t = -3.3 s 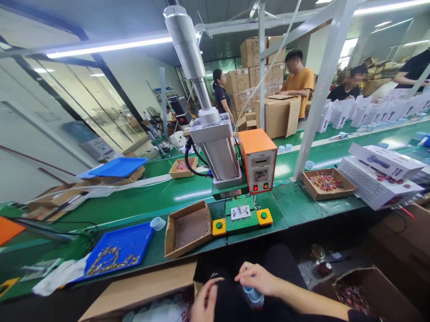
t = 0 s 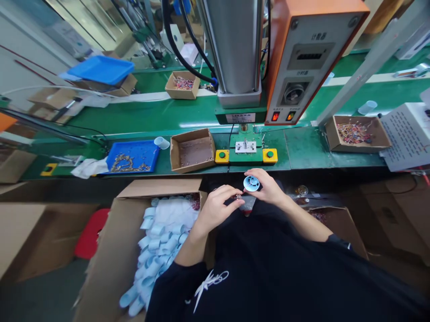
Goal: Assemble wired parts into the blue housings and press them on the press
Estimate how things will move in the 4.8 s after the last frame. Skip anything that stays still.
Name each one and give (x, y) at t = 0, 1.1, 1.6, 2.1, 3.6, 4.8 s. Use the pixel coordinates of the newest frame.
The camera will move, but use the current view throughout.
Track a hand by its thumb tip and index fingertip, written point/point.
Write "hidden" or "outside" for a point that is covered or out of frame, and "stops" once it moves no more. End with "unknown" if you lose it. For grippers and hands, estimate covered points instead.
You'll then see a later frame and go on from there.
light blue plastic housing: (252, 183) (249, 186) (249, 188) (246, 189) (262, 153) (245, 139)
small part with red and white wires: (239, 196) (243, 191) (245, 188) hidden (261, 153) hidden
left hand: (243, 199)/(243, 194) (246, 198)/(249, 195) (248, 191)/(248, 187) (249, 185)/(245, 182) (208, 155)/(209, 156) (217, 148)/(219, 147)
right hand: (243, 191)/(243, 176) (243, 192)/(240, 179) (244, 193)/(240, 181) (244, 194)/(241, 182) (250, 160)/(258, 146) (241, 145)/(246, 135)

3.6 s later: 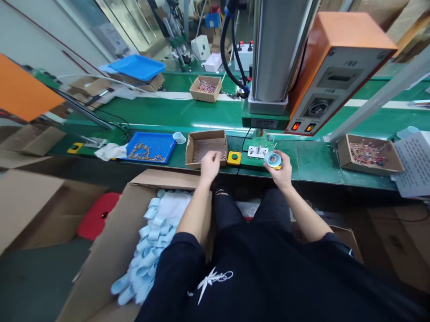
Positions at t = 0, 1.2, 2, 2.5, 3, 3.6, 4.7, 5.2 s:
light blue plastic housing: (274, 160) (259, 145) (259, 146) (259, 146) (259, 146) (259, 146) (259, 146) (285, 135)
left hand: (223, 155)/(223, 156) (232, 150)/(233, 150) (250, 144)/(250, 146) (257, 142)/(256, 141) (265, 140)/(261, 139) (239, 154)/(243, 152) (178, 220)/(176, 220) unknown
right hand: (263, 165)/(272, 152) (255, 150)/(261, 141) (279, 166)/(281, 163) (281, 166)/(281, 163) (281, 166)/(280, 164) (281, 166)/(279, 165) (257, 154)/(266, 136) unknown

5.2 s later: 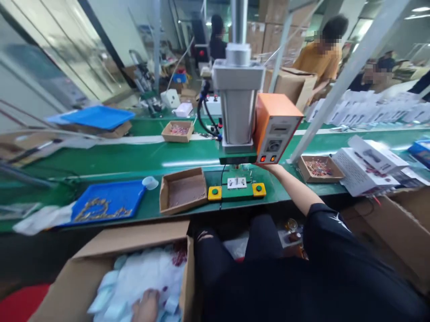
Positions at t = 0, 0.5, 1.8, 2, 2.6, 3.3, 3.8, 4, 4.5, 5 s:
light blue plastic housing: (254, 163) (274, 149) (294, 152) stops
light blue plastic housing: hidden (153, 265) (255, 256) (252, 256) (266, 257) (262, 255) (258, 253) (258, 255) (261, 228) (260, 218)
small part with red and white wires: hidden hidden (239, 238) (239, 238) (239, 256) (239, 249) (233, 246) (232, 248) (233, 225) (250, 231)

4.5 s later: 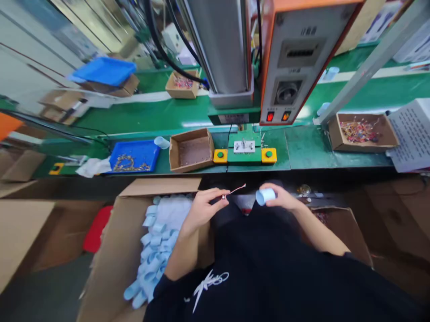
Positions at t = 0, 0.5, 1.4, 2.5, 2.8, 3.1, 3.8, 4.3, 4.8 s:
light blue plastic housing: (265, 196) (263, 188) (257, 194) (254, 196) (254, 197) (255, 194) (252, 193) (242, 198) (255, 179)
small part with red and white wires: (232, 191) (246, 201) (243, 198) (241, 196) (246, 198) hidden hidden hidden (253, 180)
left hand: (228, 199)/(230, 193) (249, 211)/(250, 199) (245, 200)/(246, 195) (245, 192)/(241, 195) (244, 192)/(242, 196) (253, 198)/(251, 193) (248, 192)/(251, 196) (246, 202)/(243, 179) (207, 158)/(212, 158)
right hand: (263, 207)/(259, 191) (256, 200)/(257, 180) (254, 201)/(252, 185) (251, 201)/(246, 188) (249, 203)/(243, 191) (249, 201)/(246, 187) (249, 199)/(244, 187) (246, 201)/(237, 194) (251, 185)/(247, 175)

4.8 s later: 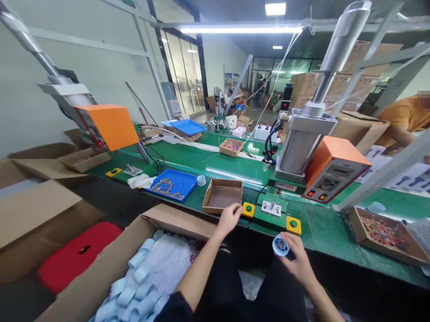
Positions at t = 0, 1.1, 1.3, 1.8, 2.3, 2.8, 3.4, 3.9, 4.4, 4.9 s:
light blue plastic housing: (281, 246) (277, 199) (274, 200) (274, 205) stops
left hand: (241, 208)/(243, 209) (238, 196)/(238, 198) (250, 203)/(250, 204) (248, 209)/(248, 209) (252, 206)/(251, 207) (270, 197)/(266, 198) (278, 202)/(273, 203) unknown
right hand: (278, 251)/(277, 237) (269, 203)/(277, 194) (269, 204)/(277, 196) (280, 223)/(285, 213) (288, 225)/(287, 225) (287, 225)/(287, 225) (284, 225)/(286, 224) (283, 225)/(285, 224) (284, 225)/(284, 224) (347, 264)/(343, 263)

